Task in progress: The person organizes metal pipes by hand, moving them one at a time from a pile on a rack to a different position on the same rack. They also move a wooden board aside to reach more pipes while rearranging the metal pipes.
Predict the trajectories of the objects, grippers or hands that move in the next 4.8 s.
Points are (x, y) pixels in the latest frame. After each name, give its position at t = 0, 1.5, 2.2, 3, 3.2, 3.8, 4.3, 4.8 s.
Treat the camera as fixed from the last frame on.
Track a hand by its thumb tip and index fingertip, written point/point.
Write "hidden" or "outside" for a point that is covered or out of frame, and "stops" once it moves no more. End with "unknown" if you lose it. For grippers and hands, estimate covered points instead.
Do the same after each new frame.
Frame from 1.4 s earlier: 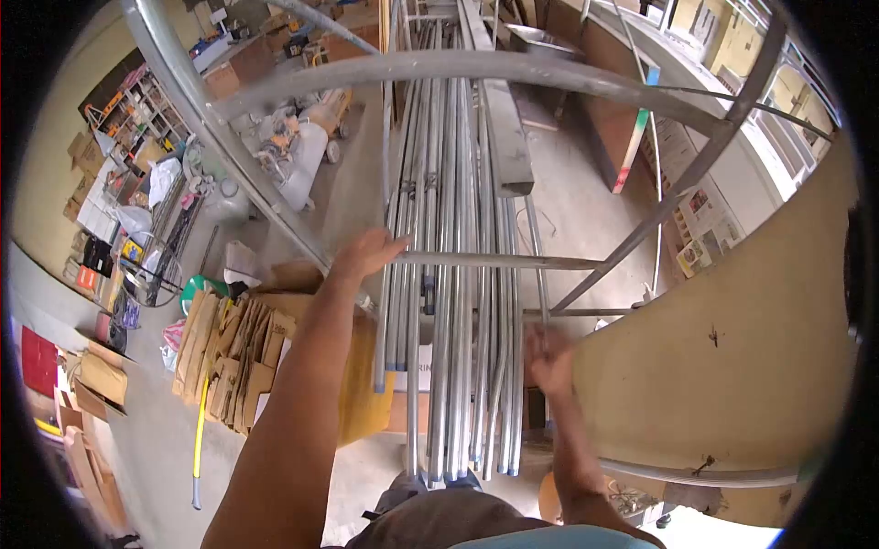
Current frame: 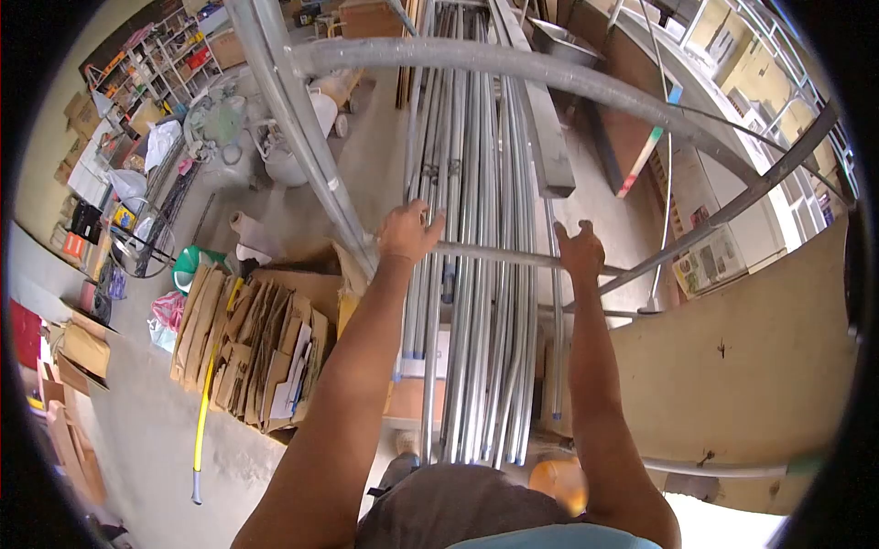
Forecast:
grey rectangular metal beam: (538, 110) (538, 110) (538, 110) (538, 110) (538, 110) (544, 115) (558, 126) (580, 162)
right hand: (559, 227)/(585, 225) (564, 226)/(581, 230) (564, 223)/(580, 232) (558, 218)/(579, 214) (554, 186)/(588, 180) (539, 157)/(561, 153) (557, 186)/(582, 177) (577, 215)/(601, 207)

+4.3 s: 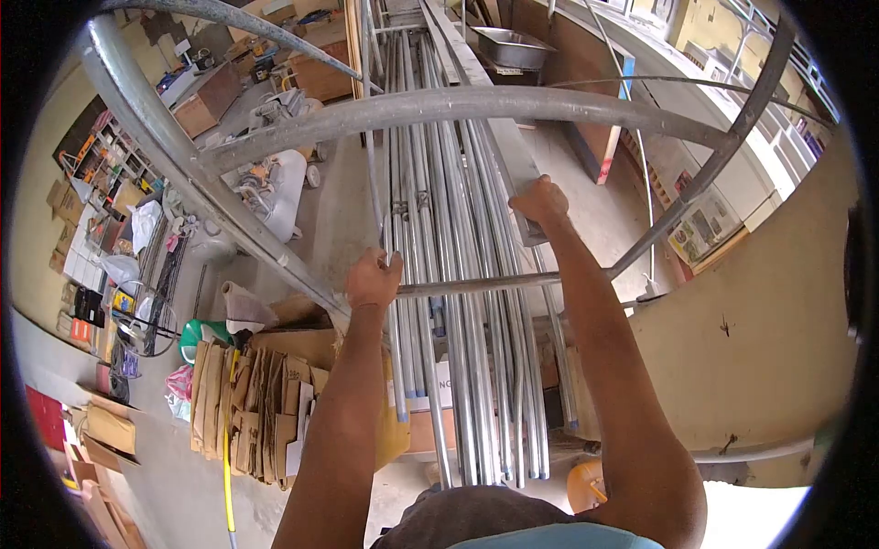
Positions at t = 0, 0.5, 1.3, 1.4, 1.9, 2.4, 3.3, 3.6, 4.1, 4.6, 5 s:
grey rectangular metal beam: (503, 137) (533, 172) (531, 166) (534, 167) (526, 172) (530, 201) (497, 161) (489, 163) (491, 164) (492, 164) (497, 167)
right hand: (516, 200)/(542, 183) (543, 224)/(568, 209) (556, 253)/(588, 237) (555, 254)/(589, 239) (539, 253)/(576, 239) (528, 249)/(565, 240) (512, 258)/(557, 240) stops

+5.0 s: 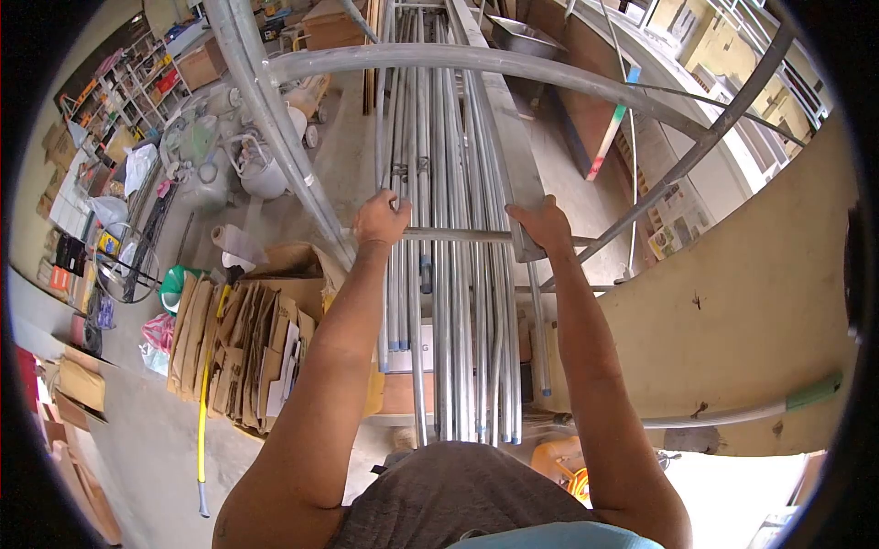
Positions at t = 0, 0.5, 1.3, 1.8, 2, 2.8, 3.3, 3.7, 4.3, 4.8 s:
grey rectangular metal beam: (510, 130) (510, 134) (524, 113) (529, 117) (520, 114) (506, 122) (505, 126) (516, 138) (505, 120) (508, 132)
right hand: (511, 209)/(549, 203) (512, 210)/(548, 205) (518, 212)/(546, 209) (516, 212)/(546, 209) (514, 213)/(545, 210) (511, 209)/(546, 207) (516, 224)/(551, 212) (514, 223)/(530, 220) (512, 187)/(525, 184) (529, 131)/(542, 126)

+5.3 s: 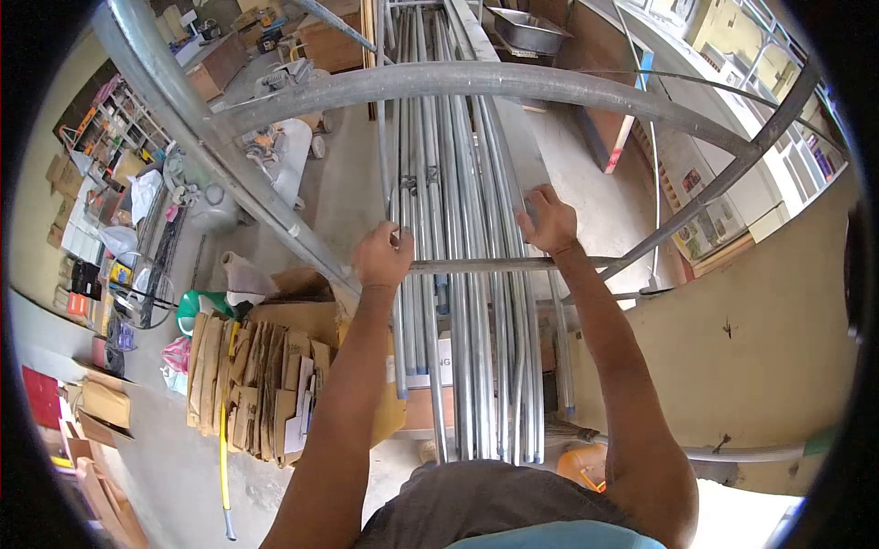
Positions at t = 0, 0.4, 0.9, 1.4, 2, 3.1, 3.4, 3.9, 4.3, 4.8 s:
grey rectangular metal beam: (515, 130) (489, 65) (504, 103) (504, 123) stops
long silver metal pipe: (427, 285) (427, 285) (427, 285) (427, 285) (427, 285) (432, 301) (447, 301) (447, 301) hidden hidden
silver pipe with blue cap: hidden hidden hidden hidden hidden (405, 275) (421, 277) (428, 278) (423, 284) (423, 284)
left hand: (405, 232)/(396, 231) (405, 231)/(396, 228) (403, 233)/(394, 229) (405, 232)/(393, 226) (404, 238)/(394, 231) (449, 378)/(445, 386) (435, 350)/(431, 359) (441, 351)/(432, 358) (418, 400)/(410, 405) (430, 403)/(425, 410)
right hand: (519, 208)/(531, 194) (502, 154)/(515, 148) (501, 155)/(513, 147) (565, 248)/(571, 254) (534, 222)/(543, 231) (541, 222)/(551, 234) stops

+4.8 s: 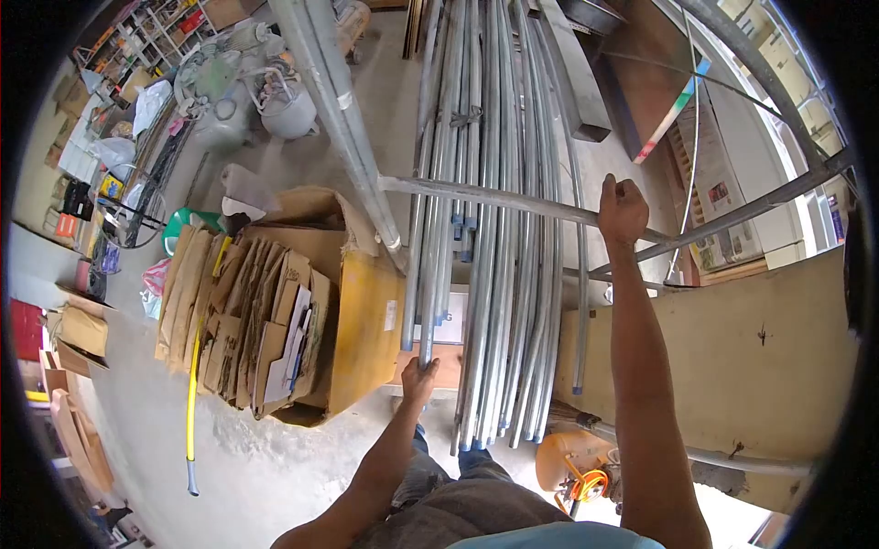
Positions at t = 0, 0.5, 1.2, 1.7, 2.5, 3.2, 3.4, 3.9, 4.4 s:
silver pipe with blue cap: (418, 213) (418, 213) (418, 213) (418, 213) (418, 213) (421, 211) (418, 212) (423, 218) (440, 224)
silver pipe with blue cap: (434, 220) (435, 217) (420, 250) (418, 273) (433, 213) (430, 217) (430, 217) (434, 220) (452, 225)
left hand: (435, 360)/(428, 367) (435, 361)/(426, 364) (425, 336)/(409, 336) (377, 367)/(381, 368) (380, 294)/(416, 281) (431, 263)/(410, 262) (426, 278)/(413, 275) (429, 281)/(438, 287) (465, 301)/(443, 278)

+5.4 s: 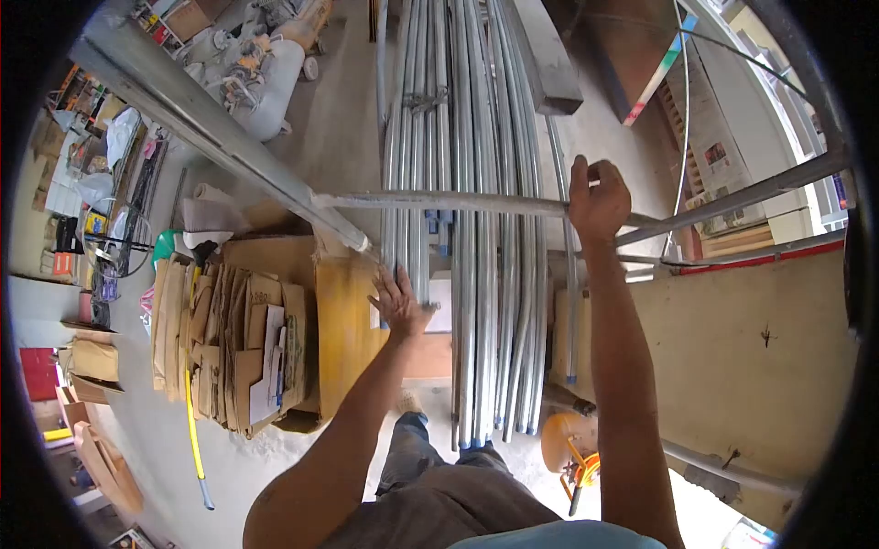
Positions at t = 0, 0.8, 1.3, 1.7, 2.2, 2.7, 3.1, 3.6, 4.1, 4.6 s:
silver pipe with blue cap: (416, 220) (416, 242) hidden hidden hidden hidden hidden hidden hidden hidden
short silver pipe with blue cap: (444, 104) (444, 104) (444, 104) (441, 127) (430, 111) (417, 186) stops
long silver pipe with blue cap: hidden hidden hidden (470, 241) (470, 241) (445, 229) (445, 254) (449, 275) (425, 317) (422, 289)
left hand: (434, 302)/(394, 267) (460, 280)/(443, 272) (447, 231)/(450, 237) (451, 229)/(444, 241) (434, 223)/(431, 233) (455, 248)/(447, 269) (456, 292)/(447, 306) (460, 288)/(451, 300) (405, 314)/(403, 312) (441, 357)/(431, 347)
right hand: (581, 161)/(589, 177) (573, 164)/(583, 177) (580, 160)/(587, 175) (579, 158)/(588, 174) (582, 161)/(589, 174) (584, 160)/(591, 174) (582, 161)/(590, 176) (582, 162)/(594, 164) (561, 219)/(583, 204) (416, 308)/(441, 302)

